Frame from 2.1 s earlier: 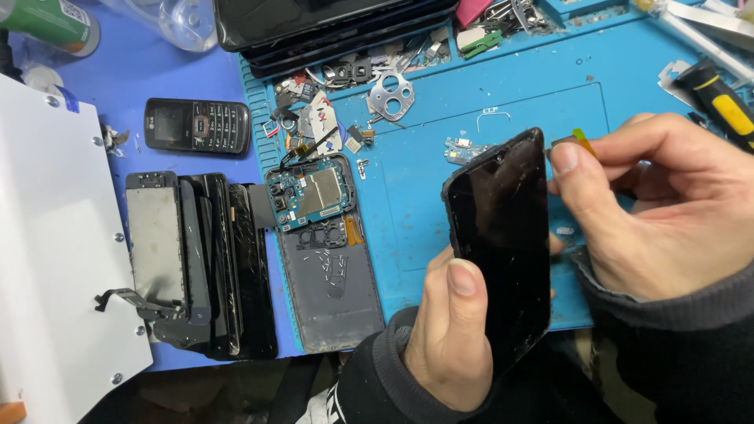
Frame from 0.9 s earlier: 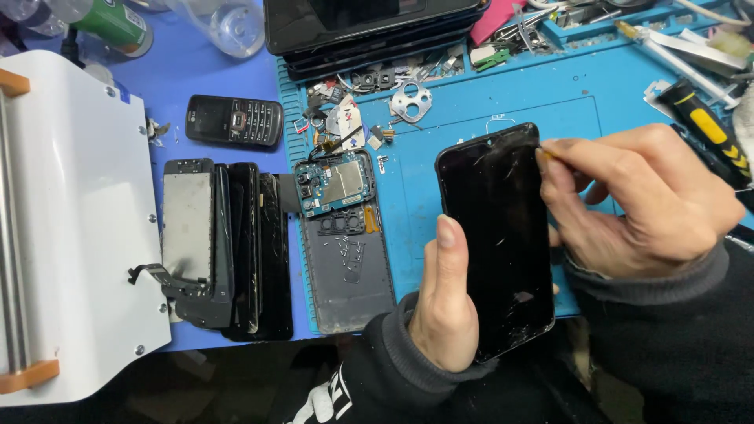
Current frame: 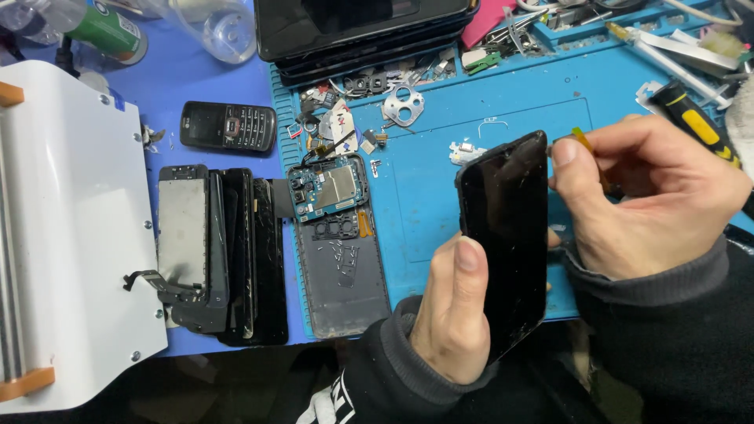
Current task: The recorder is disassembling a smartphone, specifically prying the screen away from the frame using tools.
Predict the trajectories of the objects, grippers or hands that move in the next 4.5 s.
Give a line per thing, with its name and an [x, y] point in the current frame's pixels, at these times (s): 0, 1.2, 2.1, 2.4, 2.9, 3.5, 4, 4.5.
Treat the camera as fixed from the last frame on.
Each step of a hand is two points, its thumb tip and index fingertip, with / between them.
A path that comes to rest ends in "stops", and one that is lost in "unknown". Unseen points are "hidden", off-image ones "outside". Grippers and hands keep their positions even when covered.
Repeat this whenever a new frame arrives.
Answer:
cracked black smartphone: [505, 241] [484, 244] [501, 241] [509, 240] [506, 249] [509, 257] [506, 243] [422, 220]
razor blade with yellow tape: [575, 140] [597, 124] [572, 134] [585, 133] [593, 128] [586, 132] [582, 127] [580, 200]
left hand: [457, 231]/[543, 240] [406, 210]/[520, 199] [451, 234]/[541, 244] [467, 262]/[533, 214] [455, 258]/[545, 245] [455, 257]/[544, 242] [460, 234]/[540, 237] [334, 217]/[431, 164]
right hand: [560, 146]/[572, 151] [588, 131]/[599, 131] [559, 137]/[573, 145] [566, 142]/[584, 152] [568, 130]/[575, 139] [561, 129]/[570, 130] [558, 127]/[564, 139] [582, 200]/[586, 190]

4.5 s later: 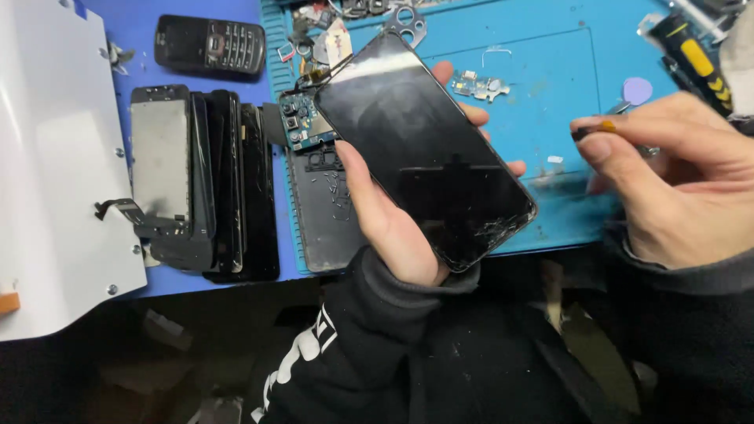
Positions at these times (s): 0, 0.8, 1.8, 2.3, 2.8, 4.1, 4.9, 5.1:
cracked black smartphone: [425, 151] [426, 147] [420, 147] [425, 144] [424, 145] [473, 156] stops
razor blade with yellow tape: [595, 128] [554, 191] [551, 184] [551, 176] [548, 170] [560, 63] [562, 45] [564, 38]
left hand: [330, 145]/[437, 89] [339, 165]/[443, 105] [330, 163]/[440, 97] [339, 160]/[452, 104] [336, 155]/[451, 102] [400, 153]/[520, 152] [407, 158]/[519, 181] [408, 156]/[520, 173]
right hand: [598, 128]/[603, 116] [550, 194]/[553, 184] [543, 192]/[550, 186] [540, 189]/[546, 184] [533, 181]/[543, 172] [540, 76]/[553, 83] [544, 52]/[553, 70] [550, 57]/[558, 67]

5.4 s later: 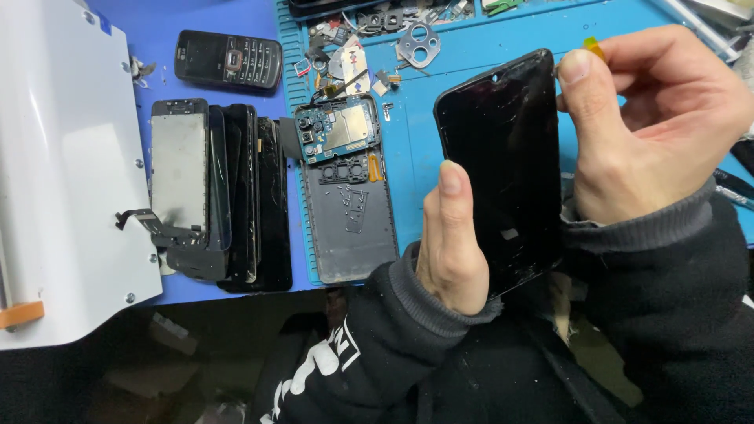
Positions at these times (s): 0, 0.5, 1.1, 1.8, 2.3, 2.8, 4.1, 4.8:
razor blade with yellow tape: [590, 49] [582, 62] [589, 68] [569, 71] [571, 86] [590, 65] [597, 80] [588, 91]
left hand: [439, 165]/[525, 167] [439, 164]/[531, 152] [436, 165]/[532, 169] [412, 148]/[528, 151] [453, 175]/[508, 124] [466, 178]/[521, 136] [465, 179]/[530, 152] [462, 177]/[528, 150]
right hand: [574, 52]/[584, 73] [564, 73]/[573, 81] [567, 73]/[580, 84] [557, 81]/[562, 82] [556, 94]/[569, 98] [571, 69]/[585, 72] [577, 89]/[590, 95] [571, 101]/[585, 101]

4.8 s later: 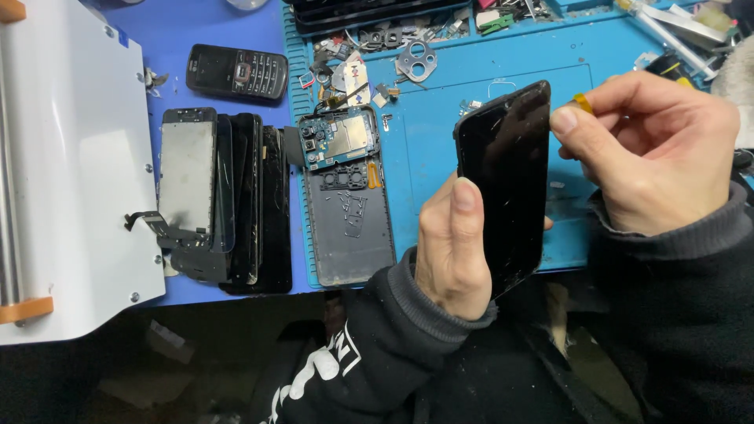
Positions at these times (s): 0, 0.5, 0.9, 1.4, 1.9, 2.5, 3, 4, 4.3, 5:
razor blade with yellow tape: [578, 105] [586, 102] [580, 98] [567, 94] [576, 91] [584, 100] [588, 84] [594, 110] [604, 89] [588, 104]
left hand: [461, 181]/[523, 159] [456, 180]/[527, 205] [440, 172]/[533, 173] [420, 150]/[533, 156] [424, 155]/[538, 172] [440, 164]/[534, 186] [444, 170]/[539, 177] [462, 170]/[538, 192] [457, 168]/[544, 193] [443, 163]/[542, 176]
right hand: [563, 114]/[576, 114] [567, 111]/[581, 120] [573, 95]/[584, 106] [561, 106]/[561, 115] [569, 97]/[567, 109] [570, 105]/[582, 109] [573, 86]/[585, 97] [578, 122]/[586, 120] [580, 94]/[595, 109] [564, 116]/[574, 122]

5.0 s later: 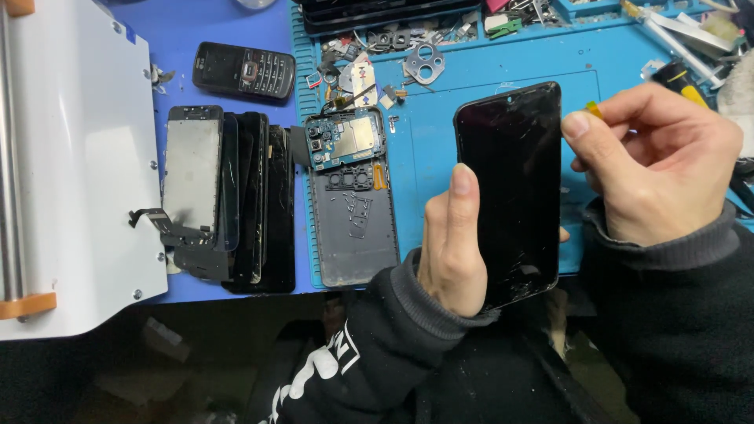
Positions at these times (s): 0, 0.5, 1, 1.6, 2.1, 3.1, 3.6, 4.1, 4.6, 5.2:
cracked black smartphone: [511, 194] [512, 195] [508, 192] [518, 195] [518, 194] [521, 196] [495, 185] [464, 175] [470, 178] [457, 173]
razor blade with yellow tape: [590, 111] [608, 76] [599, 85] [603, 83] [606, 85] [611, 77] [661, 131] [696, 170] [660, 194] [666, 184]
left hand: [446, 167]/[544, 182] [442, 158]/[547, 181] [438, 158]/[541, 177] [449, 166]/[553, 176] [455, 170]/[544, 194] [456, 171]/[549, 203] [425, 163]/[537, 198] [387, 158]/[510, 173] [387, 155]/[505, 162] [376, 155]/[488, 149]
right hand: [566, 122]/[577, 128] [591, 79]/[594, 99] [592, 86]/[591, 105] [589, 87]/[592, 112] [587, 89]/[596, 104] [593, 79]/[603, 92] [750, 82]/[719, 69] [680, 181]/[685, 184] [645, 205]/[657, 200] [652, 215]/[661, 202]

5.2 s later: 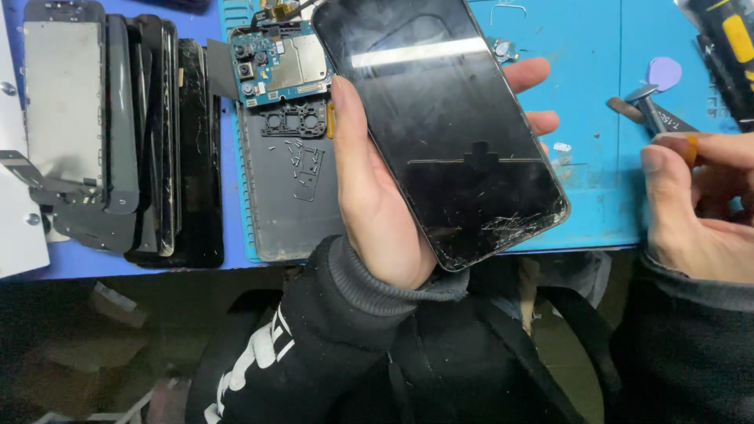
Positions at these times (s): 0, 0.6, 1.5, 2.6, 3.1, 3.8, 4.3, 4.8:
cracked black smartphone: [441, 118] [441, 112] [436, 94] [452, 91] [452, 102] [453, 118] [441, 132] [431, 127]
razor blade with yellow tape: [680, 146] [669, 148] [609, 168] stops
left hand: [327, 83]/[487, 85] [327, 79]/[471, 55] [314, 66]/outside [336, 46]/outside [352, 65]/outside [347, 78]/[490, 16] [325, 89]/[473, 32] [312, 91]/[469, 29]
right hand: [659, 182]/[671, 167] [675, 169]/[686, 139] outside outside outside outside unknown

